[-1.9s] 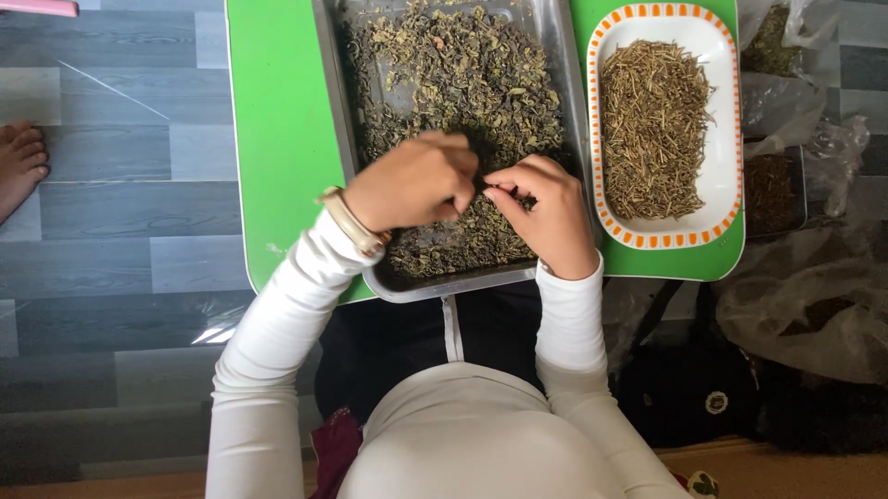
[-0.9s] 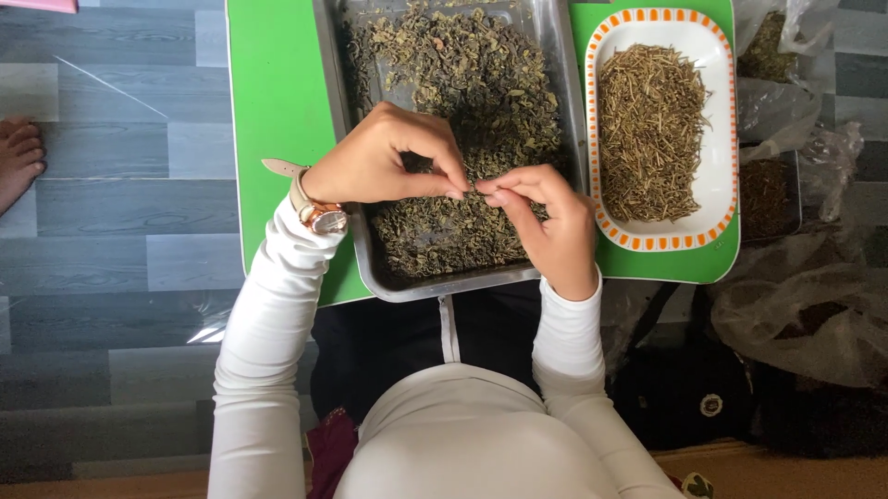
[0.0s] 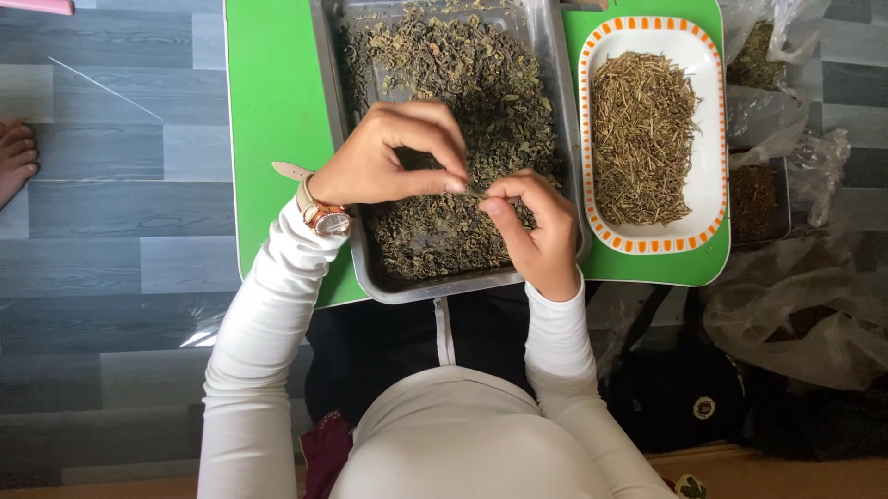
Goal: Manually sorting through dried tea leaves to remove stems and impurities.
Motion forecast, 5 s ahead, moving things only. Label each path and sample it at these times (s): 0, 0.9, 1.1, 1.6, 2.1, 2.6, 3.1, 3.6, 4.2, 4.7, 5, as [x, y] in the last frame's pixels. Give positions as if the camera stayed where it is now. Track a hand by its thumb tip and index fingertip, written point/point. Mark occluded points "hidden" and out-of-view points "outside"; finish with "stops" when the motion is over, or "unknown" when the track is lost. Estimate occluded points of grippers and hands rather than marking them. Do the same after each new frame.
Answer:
left hand: [473, 187]/[469, 182] [439, 147]/[446, 158] [427, 138]/[438, 136] [451, 193]/[451, 185] [466, 183]/[463, 173] [435, 189]/[441, 179] [474, 191]/[470, 183] [475, 199]/[467, 191] [473, 259]/[504, 229] [433, 162]/[446, 164] [426, 142]/[447, 135]
right hand: [494, 195]/[485, 199] [587, 182]/[592, 170] [516, 216]/[514, 216] [499, 205]/[496, 211] [478, 204]/[477, 202] [479, 204]/[476, 201] [480, 191]/[478, 187] [483, 190]/[478, 193] [639, 164]/[643, 148] [543, 187]/[541, 168] [514, 200]/[521, 188]

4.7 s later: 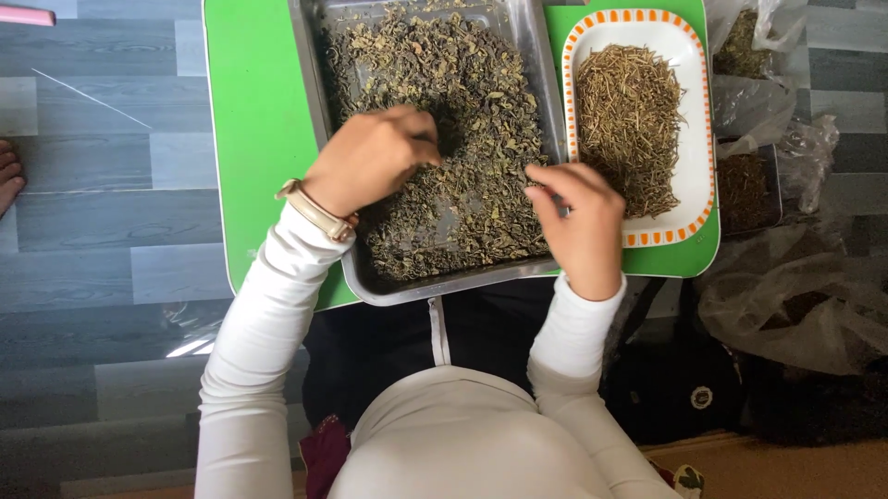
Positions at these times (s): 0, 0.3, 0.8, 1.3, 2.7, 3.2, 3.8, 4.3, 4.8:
dried tea leaves: [450, 141] [450, 141] [450, 141] [450, 141] [447, 167] [444, 161] [440, 138] stops
left hand: [419, 162]/[432, 164] [411, 143]/[432, 136] [451, 193]/[453, 182] [459, 204]/[458, 199] [416, 217]/[457, 131] [426, 155]/[441, 145] [441, 228]/[465, 194] [427, 135]/[421, 137] [425, 143]/[420, 152]
right hand: [530, 184]/[527, 165] [502, 198]/[510, 186] [477, 196]/[474, 196] [472, 204]/[472, 204] [467, 236]/[478, 166] [485, 183]/[482, 162] [468, 224]/[472, 207] [495, 179]/[493, 180] [459, 213]/[458, 207]

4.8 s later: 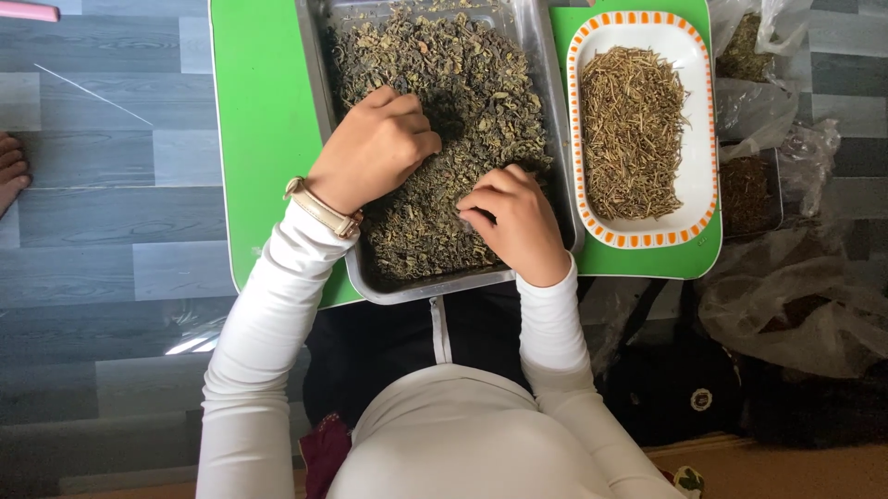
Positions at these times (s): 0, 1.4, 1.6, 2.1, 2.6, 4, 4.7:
left hand: [429, 143]/[423, 151] [412, 150]/[424, 152] [418, 186]/[416, 179] [408, 208]/[407, 210] [432, 190]/[429, 173] [426, 168]/[418, 158] [445, 214]/[453, 184]
right hand: [462, 213]/[461, 207] [476, 229]/[474, 198] [449, 231]/[450, 225] [493, 260]/[504, 198] [433, 226]/[431, 212] [516, 254]/[514, 200] [517, 192]/[509, 191]

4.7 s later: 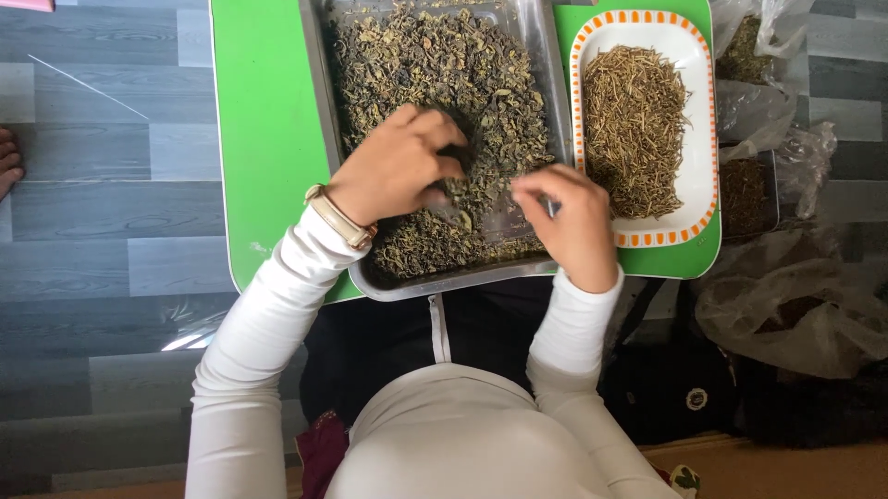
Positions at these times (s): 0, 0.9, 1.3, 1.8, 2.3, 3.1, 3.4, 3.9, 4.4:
dried tea leaves: [466, 136] [448, 139] [448, 139] [448, 139] [448, 139] [451, 170] [458, 157] [451, 120] [464, 132]
left hand: [448, 212]/[455, 182] [436, 132]/[423, 123] [424, 112]/[407, 108] [411, 104]/[400, 99] [413, 139]/[381, 64] [439, 199]/[463, 145] [450, 147]/[460, 133] [446, 238]/[486, 197] [422, 144]/[435, 118]
right hand: [520, 191]/[512, 190] [510, 204]/[516, 210] [509, 196]/[508, 198] [519, 193]/[518, 191] [619, 161]/[666, 121] [453, 215]/[464, 154] [501, 184]/[507, 155] [484, 236]/[487, 182] [495, 188]/[491, 171]

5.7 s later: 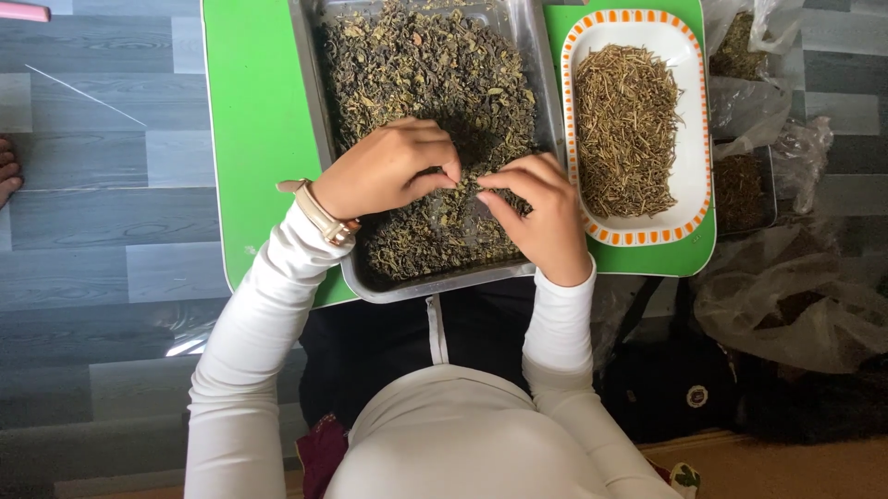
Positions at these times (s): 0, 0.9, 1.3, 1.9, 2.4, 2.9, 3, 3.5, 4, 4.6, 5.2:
left hand: [458, 189]/[460, 172] [462, 198]/[467, 191] [430, 181]/[432, 171] [446, 188]/[439, 176] [446, 184]/[439, 179] [443, 185]/[434, 176] [444, 185]/[435, 178] [453, 176]/[451, 176] [451, 191]/[449, 190] [446, 226]/[454, 208] [424, 186]/[432, 183]
right hand: [486, 186]/[479, 181] [483, 190]/[480, 195] [522, 178]/[514, 188] [566, 161]/[558, 173] [610, 159]/[622, 144] [482, 195]/[483, 192] [483, 196]/[488, 196] [512, 183]/[508, 178] [506, 184]/[497, 184] [526, 170]/[512, 166] [605, 160]/[606, 142]

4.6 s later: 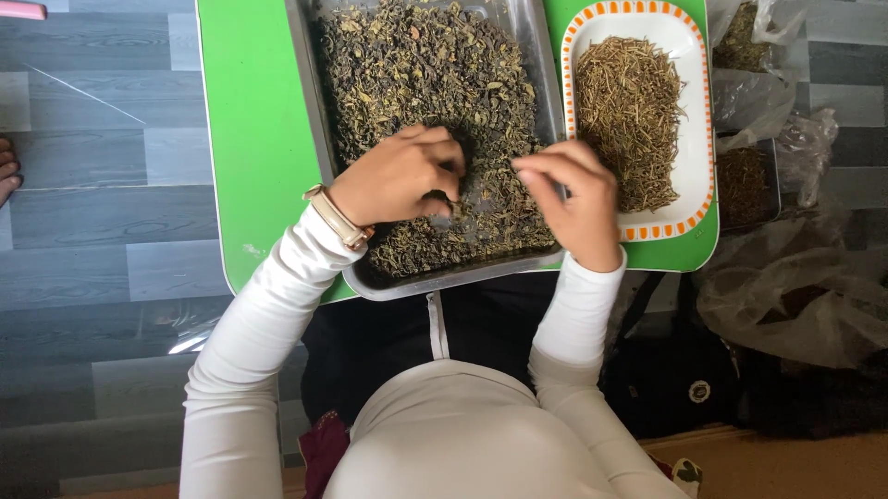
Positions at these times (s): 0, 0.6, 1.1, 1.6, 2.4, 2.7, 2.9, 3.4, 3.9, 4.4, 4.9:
dried tea leaves: [447, 119] [447, 119] [447, 119] [447, 119] [447, 119] [447, 119] [447, 119] [447, 119] [437, 139] [444, 177] [442, 141]
left hand: [447, 222]/[455, 204] [425, 183]/[432, 179] [415, 228]/[428, 223] [422, 190]/[424, 181] [411, 152]/[422, 159] [409, 156]/[420, 159] [413, 150]/[418, 153] [399, 112]/[401, 88] [416, 127]/[389, 68] [411, 213]/[454, 156] [413, 149]/[422, 145]
right hand: [527, 166]/[513, 162] [608, 154]/[609, 136] [524, 185]/[522, 163] [450, 233]/[446, 218] [473, 194]/[472, 191] [452, 251]/[453, 227] [466, 210]/[463, 209] [392, 259]/[384, 228] [482, 204]/[510, 140] [452, 217]/[460, 160] [494, 186]/[493, 160]

